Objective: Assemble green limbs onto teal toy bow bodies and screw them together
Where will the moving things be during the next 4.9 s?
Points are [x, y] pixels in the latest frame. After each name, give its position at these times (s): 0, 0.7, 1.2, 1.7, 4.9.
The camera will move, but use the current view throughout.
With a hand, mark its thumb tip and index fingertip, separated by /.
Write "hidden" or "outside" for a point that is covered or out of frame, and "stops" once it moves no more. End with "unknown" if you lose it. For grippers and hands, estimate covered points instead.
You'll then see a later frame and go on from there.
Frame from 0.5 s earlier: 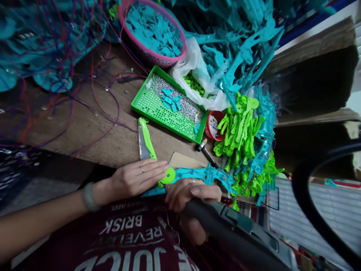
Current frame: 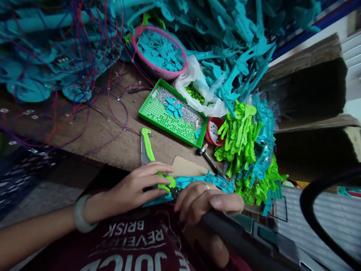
grey electric screwdriver: [248, 239] [224, 233] [212, 227] [219, 183] [247, 135]
teal bow body with green limb attached: [200, 181] [199, 181] [198, 181] [214, 190] hidden
left hand: [162, 188]/[172, 183] [152, 181]/[164, 179] [154, 181]/[165, 176] [145, 175]/[162, 175] [286, 204]/[288, 199]
right hand: [218, 262]/[223, 211] [180, 227]/[189, 198] [168, 220]/[168, 199] [194, 196]/[177, 174] unknown

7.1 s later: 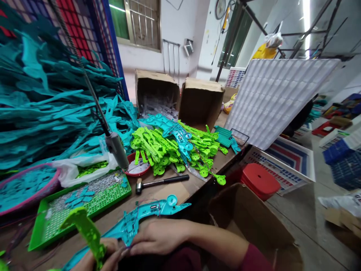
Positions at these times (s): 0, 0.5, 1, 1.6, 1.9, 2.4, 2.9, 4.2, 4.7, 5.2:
green limb half with wire channel: [79, 225] [87, 218] [113, 251] outside outside outside [115, 253] [114, 230] [117, 228] [117, 232]
right hand: [129, 264]/[131, 258] [118, 234]/[120, 236] [120, 245]/[122, 249] [113, 264]/[113, 267] [106, 270]/[111, 270] [116, 262]/[122, 258] [130, 225]/[124, 225] [121, 211]/[123, 212] [118, 208]/[123, 206] [120, 209]/[130, 205]

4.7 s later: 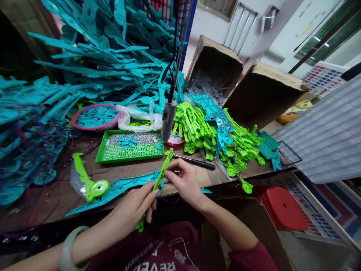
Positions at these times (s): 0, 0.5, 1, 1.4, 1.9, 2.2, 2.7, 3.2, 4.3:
green limb half with wire channel: [157, 185] [156, 188] [157, 190] [155, 190] [156, 187] [158, 188] [160, 186] [165, 184] [166, 182]
left hand: [160, 189]/[157, 202] [160, 194]/[158, 202] [161, 196]/[160, 204] [159, 190]/[157, 201] [160, 188]/[154, 203] [161, 192]/[156, 205] [158, 192]/[157, 199] [161, 192]/[160, 196] [159, 191]/[163, 194]
right hand: [164, 170]/[166, 171] [166, 173]/[171, 173] [167, 176]/[173, 176] [161, 181]/[163, 180] [168, 179]/[170, 170] [165, 183]/[166, 183] [165, 183]/[166, 184] [169, 180]/[169, 182] [169, 180]/[169, 182]

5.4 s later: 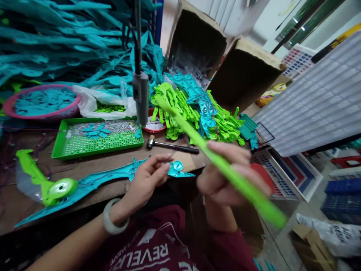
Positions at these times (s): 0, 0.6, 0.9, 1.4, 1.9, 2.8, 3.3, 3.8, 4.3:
left hand: [167, 165]/[169, 158] [150, 180]/[152, 178] [159, 184]/[162, 185] [156, 182]/[158, 185] [156, 186]/[161, 188] [159, 179]/[161, 181] [161, 177]/[164, 177] [161, 173]/[158, 177] [163, 180]/[165, 184]

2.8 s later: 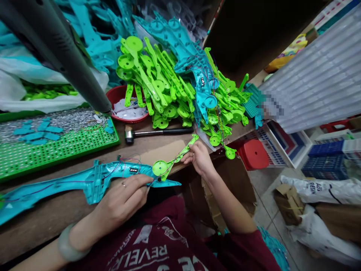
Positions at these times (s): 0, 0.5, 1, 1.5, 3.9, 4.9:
left hand: [148, 189]/[149, 192] [150, 186]/[154, 185] [150, 181]/[148, 183] [153, 188]/[157, 190] [149, 178]/[158, 178] [136, 178]/[144, 179]
right hand: [188, 144]/[192, 145] [190, 150]/[195, 145] [172, 167]/[170, 167] [173, 165]/[171, 165] [174, 173]/[166, 168] [154, 180]/[154, 173]

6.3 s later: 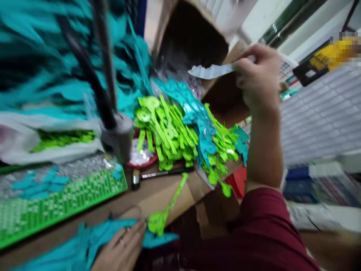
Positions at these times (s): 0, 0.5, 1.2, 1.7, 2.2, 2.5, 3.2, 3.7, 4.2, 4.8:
clear plastic blade insert: [217, 70] [217, 216] [174, 218] [180, 244] stops
green limb cover half: hidden hidden hidden hidden [163, 118] [174, 163] [162, 203] [163, 199] [166, 211] [161, 215]
left hand: [136, 258]/[148, 242] [135, 252]/[139, 242] [130, 259]/[141, 246] [134, 251]/[146, 238] [140, 245]/[145, 237] [134, 249]/[139, 243] [131, 247]/[134, 240] [130, 254]/[140, 243] [117, 260]/[137, 243] [118, 260]/[139, 241]
right hand: [242, 65]/[230, 70] [197, 206]/[194, 198] [167, 213]/[180, 196] [173, 138]/[175, 134] [168, 125]/[167, 119] [188, 159]/[182, 156] [153, 228]/[149, 214] [147, 226]/[145, 207] [149, 246]/[149, 222] [143, 255]/[145, 233]

